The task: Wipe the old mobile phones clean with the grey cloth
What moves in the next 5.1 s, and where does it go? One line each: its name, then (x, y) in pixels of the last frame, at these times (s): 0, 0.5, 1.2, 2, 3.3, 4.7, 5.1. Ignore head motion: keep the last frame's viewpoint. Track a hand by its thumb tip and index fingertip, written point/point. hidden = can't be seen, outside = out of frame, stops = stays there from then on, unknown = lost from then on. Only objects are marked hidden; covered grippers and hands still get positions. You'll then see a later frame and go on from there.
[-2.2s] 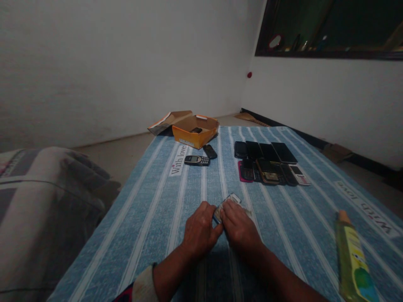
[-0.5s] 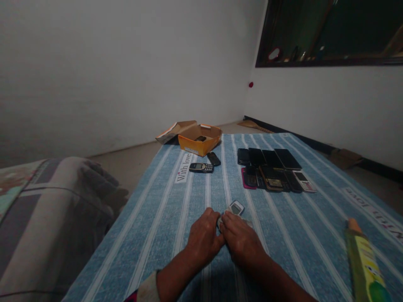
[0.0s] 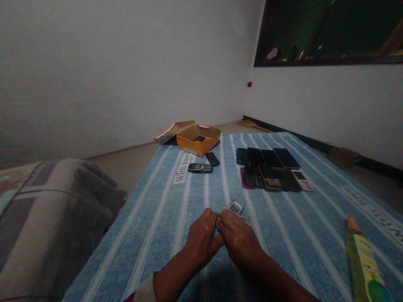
grey cloth: hidden hidden (238, 221) (239, 204) (243, 218) (241, 210) (249, 220)
right hand: (222, 230)/(215, 222) (224, 231)/(216, 223) (227, 234)/(219, 227) (243, 211)/(234, 206) (224, 231)/(216, 224) (250, 223)/(235, 212) (233, 231)/(225, 225)

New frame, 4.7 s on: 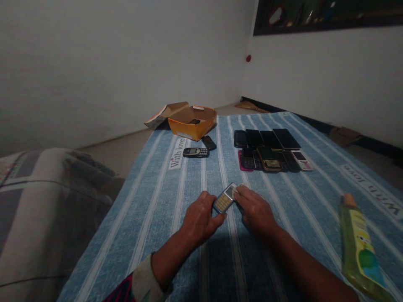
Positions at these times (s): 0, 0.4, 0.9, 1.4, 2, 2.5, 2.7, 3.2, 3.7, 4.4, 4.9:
silver and blue keypad phone: (225, 198) (227, 197) (225, 202) (228, 202) (228, 197) (224, 201) (224, 202) (228, 201) (228, 196) (232, 191) (236, 188)
grey cloth: (237, 192) (245, 201) (234, 190) (239, 184) (243, 198) (233, 192) (243, 193) (237, 189) (235, 192) (242, 200) (246, 198)
left hand: (222, 214)/(218, 207) (221, 211)/(217, 208) (220, 213)/(219, 205) (220, 211)/(225, 201) (217, 208)/(217, 192) (217, 208)/(218, 192) (216, 208)/(218, 193) (220, 207)/(223, 200) (230, 197)/(229, 200) (235, 192)/(233, 199) (237, 192)/(239, 194)
right hand: (246, 204)/(231, 195) (229, 212)/(221, 207) (235, 206)/(223, 201) (243, 199)/(229, 191) (224, 210)/(216, 205) (240, 203)/(228, 194) (230, 207)/(221, 200) (243, 196)/(230, 191) (242, 196)/(229, 191) (246, 191)/(233, 182) (251, 188)/(240, 179)

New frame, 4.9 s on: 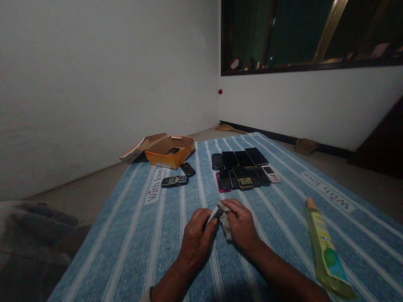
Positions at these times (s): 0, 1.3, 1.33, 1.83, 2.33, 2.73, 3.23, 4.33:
silver and blue keypad phone: (214, 215) (212, 212) (212, 212) (209, 214) (206, 214) (204, 213) (203, 215) (203, 223)
left hand: (215, 219)/(218, 220) (213, 218)/(217, 210) (213, 219)/(217, 211) (210, 218)/(214, 215) unknown
right hand: (230, 212)/(218, 205) (225, 215)/(213, 204) (226, 216)/(213, 204) (226, 218)/(211, 206) (225, 219)/(211, 209) (225, 218)/(213, 208) (224, 219)/(213, 210) (227, 215)/(218, 206)

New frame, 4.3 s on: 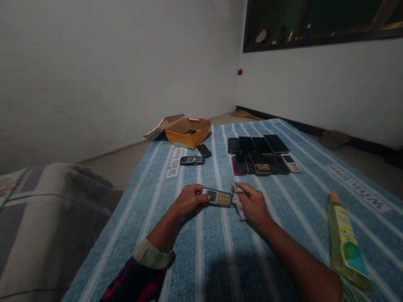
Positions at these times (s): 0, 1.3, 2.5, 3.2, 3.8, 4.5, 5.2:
silver and blue keypad phone: (217, 197) (218, 200) (225, 200) (228, 199) (220, 204) (228, 200) (226, 200)
grey cloth: (238, 202) (242, 196) (239, 201) (243, 200) (224, 195) (239, 201) (234, 207)
left hand: (212, 198)/(205, 200) (222, 204)/(220, 206) (222, 207)/(220, 207) (221, 208)/(219, 208) (222, 208)/(219, 210) (226, 206)/(224, 209) (227, 204)/(226, 205)
right hand: (239, 194)/(231, 185) (228, 204)/(218, 198) (245, 196)/(232, 188) (248, 197)/(237, 188) (233, 206)/(221, 199) (245, 197)/(233, 189) (239, 200)/(227, 192)

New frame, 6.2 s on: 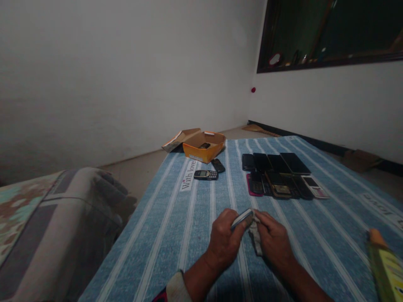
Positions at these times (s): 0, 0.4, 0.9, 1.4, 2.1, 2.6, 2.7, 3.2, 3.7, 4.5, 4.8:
silver and blue keypad phone: (242, 220) (242, 220) (241, 218) (239, 213) (233, 213) (240, 220) (241, 221) (240, 222) (240, 223) (243, 222) (244, 219)
grey cloth: (256, 234) (258, 234) (258, 239) (246, 253) (249, 242) (254, 232) (254, 233) (253, 235) (253, 235) (251, 229) (254, 230)
left hand: (245, 221)/(243, 230) (247, 221)/(245, 230) (243, 216)/(244, 223) (239, 212)/(242, 214) (233, 206)/(232, 216) (243, 214)/(241, 221) (243, 216)/(243, 222) (243, 217)/(243, 222) (243, 216)/(243, 221) (245, 224)/(246, 225) (246, 221)/(246, 223)
right hand: (258, 222)/(247, 212) (259, 221)/(248, 211) (252, 218)/(248, 210) (238, 229)/(234, 226) (246, 227)/(238, 220) (260, 214)/(254, 203) (260, 215)/(253, 204) (261, 220)/(248, 211) (262, 221)/(249, 210) (256, 223)/(244, 213) (262, 220)/(248, 209)

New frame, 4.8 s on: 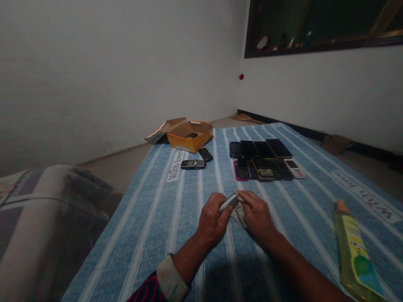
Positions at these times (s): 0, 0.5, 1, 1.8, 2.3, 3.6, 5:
silver and blue keypad phone: (228, 203) (226, 200) (225, 199) (229, 202) (225, 208) (219, 216) (224, 207)
grey cloth: (238, 212) (238, 219) (232, 238) (241, 213) (235, 220) (225, 222) (222, 219)
left hand: (230, 205)/(230, 207) (228, 201)/(230, 201) (226, 201)/(227, 196) (226, 208)/(230, 205) (220, 216)/(223, 214) (216, 218)/(221, 217) (216, 217)/(221, 213)
right hand: (245, 203)/(232, 194) (236, 200)/(231, 193) (221, 212)/(218, 213) (247, 193)/(242, 185) (245, 204)/(232, 196) (232, 215)/(222, 206) (230, 214)/(219, 207)

